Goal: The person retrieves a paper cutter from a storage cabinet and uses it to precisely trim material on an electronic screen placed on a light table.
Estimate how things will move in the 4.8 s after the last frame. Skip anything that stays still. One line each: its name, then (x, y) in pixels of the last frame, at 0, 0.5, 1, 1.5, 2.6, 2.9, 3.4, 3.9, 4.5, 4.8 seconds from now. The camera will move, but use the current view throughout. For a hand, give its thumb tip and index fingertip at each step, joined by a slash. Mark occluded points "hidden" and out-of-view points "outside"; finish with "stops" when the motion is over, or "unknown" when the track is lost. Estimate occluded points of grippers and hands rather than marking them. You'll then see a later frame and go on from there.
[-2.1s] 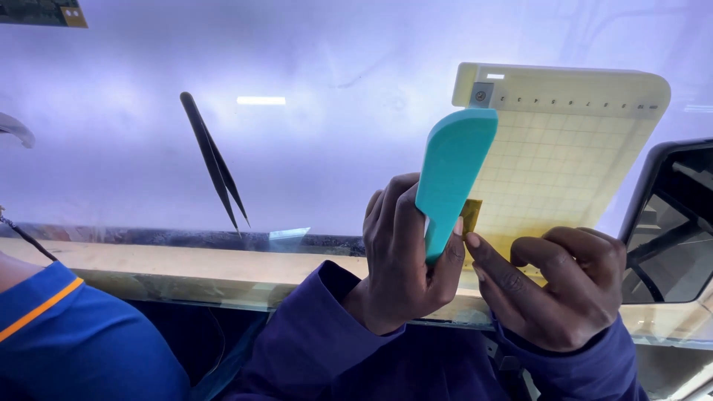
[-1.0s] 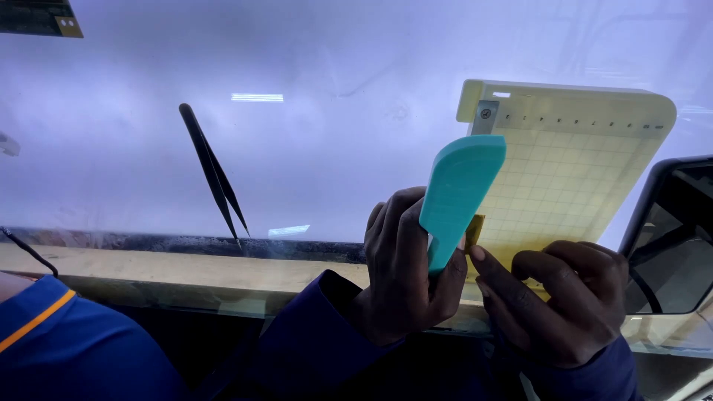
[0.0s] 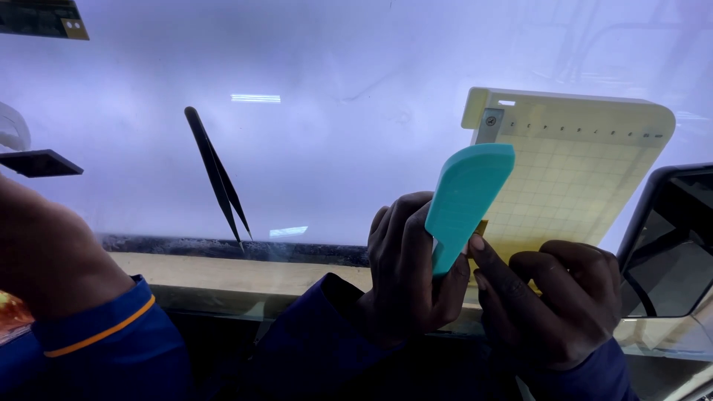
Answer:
paper cutter's teal blade arm: (465, 200) (462, 201) (449, 201) (450, 202) (457, 204) (457, 204) (458, 204) (446, 205) stops
left hand: (459, 243)/(451, 213) (463, 244)/(451, 209) (469, 240)/(453, 232) (470, 241)/(456, 229) (464, 241)/(450, 217) (463, 242)/(449, 215) (463, 242)/(449, 216) (467, 241)/(451, 226) stops
right hand: (497, 259)/(480, 243) (485, 252)/(481, 243) (484, 252)/(484, 246) stops

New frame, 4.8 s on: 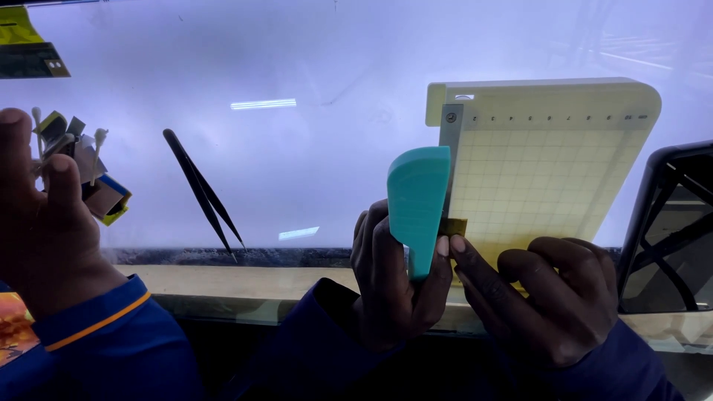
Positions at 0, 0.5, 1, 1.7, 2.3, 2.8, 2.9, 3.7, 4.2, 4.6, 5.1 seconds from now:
paper cutter's teal blade arm: (418, 204) (419, 205) (423, 205) (429, 204) stops
right hand: (468, 256)/(461, 243) (467, 253)/(461, 244) (467, 253)/(461, 244) (469, 253)/(460, 243) (491, 269)/(480, 253) (469, 277)/(465, 269) stops

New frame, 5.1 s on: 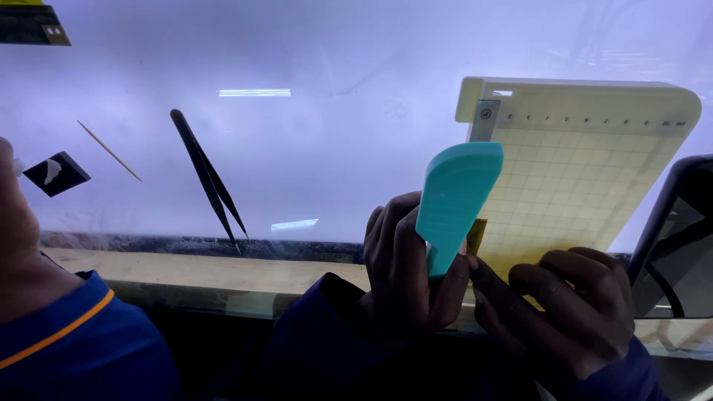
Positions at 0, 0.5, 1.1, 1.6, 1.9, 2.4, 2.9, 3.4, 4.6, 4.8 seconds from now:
paper cutter's teal blade arm: (456, 200) (456, 201) (456, 201) (456, 202) (457, 203) (451, 204) stops
right hand: (484, 277)/(480, 267) (482, 278)/(482, 268) (482, 279)/(482, 270) (482, 277)/(481, 268) (483, 281)/(482, 272) (494, 272)/(484, 252) (495, 268)/(487, 252) stops

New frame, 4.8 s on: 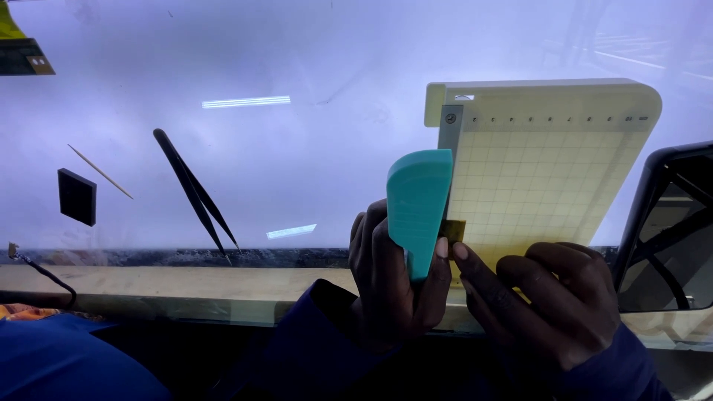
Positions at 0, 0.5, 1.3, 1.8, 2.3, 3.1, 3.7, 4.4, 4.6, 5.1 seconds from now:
paper cutter's teal blade arm: (419, 207) (424, 206) (428, 206) stops
left hand: (440, 242)/(423, 229) (435, 242)/(421, 224) (434, 244)/(421, 218) stops

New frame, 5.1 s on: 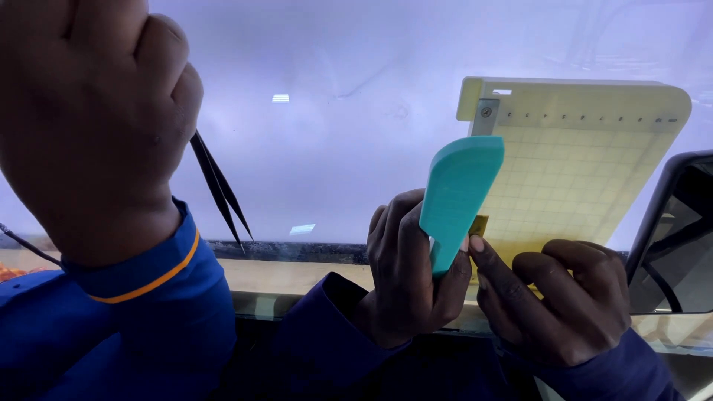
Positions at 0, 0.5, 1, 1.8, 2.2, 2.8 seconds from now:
paper cutter's teal blade arm: (458, 197) (455, 197) (443, 197) (440, 200) (434, 200) (426, 203)
left hand: (459, 238)/(447, 210) (462, 238)/(447, 211) (467, 237)/(447, 222) (441, 263)/(439, 211) (437, 258)/(441, 224) (465, 272)/(431, 223)

